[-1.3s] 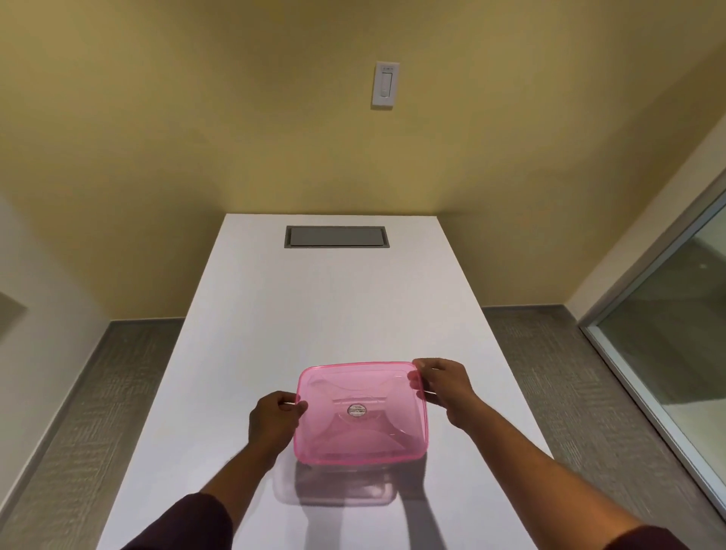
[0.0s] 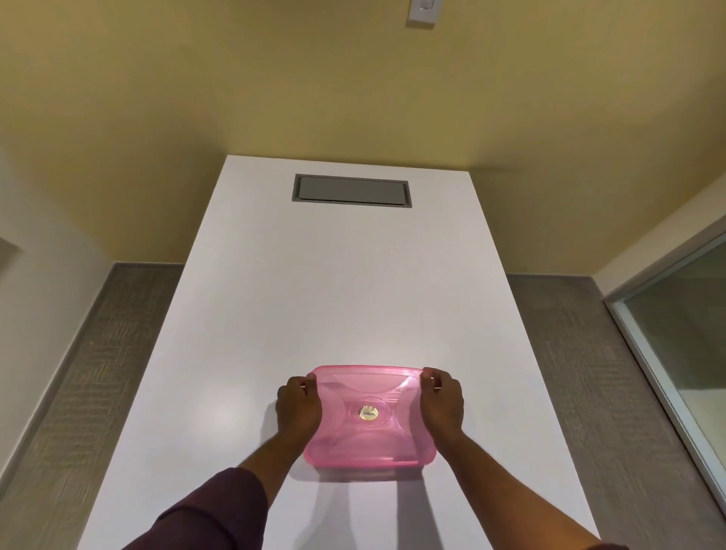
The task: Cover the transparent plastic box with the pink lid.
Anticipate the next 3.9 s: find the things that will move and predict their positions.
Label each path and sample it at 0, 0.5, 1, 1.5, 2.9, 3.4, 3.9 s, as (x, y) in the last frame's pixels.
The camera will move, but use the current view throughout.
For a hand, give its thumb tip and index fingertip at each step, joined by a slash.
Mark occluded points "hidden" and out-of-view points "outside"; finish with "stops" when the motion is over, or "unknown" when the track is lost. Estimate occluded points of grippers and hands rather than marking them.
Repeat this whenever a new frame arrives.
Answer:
pink plastic lid: (369, 415) (369, 411) (368, 411) (368, 413) (369, 410) (365, 372) (363, 375)
left hand: (308, 375)/(309, 387) (309, 366)/(308, 383) (307, 371)/(308, 387) (308, 387)/(304, 410) (307, 391)/(307, 416) (307, 355)/(306, 380) (317, 346)/(298, 340)
right hand: (426, 376)/(422, 373) (430, 376)/(422, 381) (425, 375)/(425, 386) (430, 379)/(431, 398) (430, 390)/(434, 414) (421, 354)/(427, 377) (404, 347)/(430, 343)

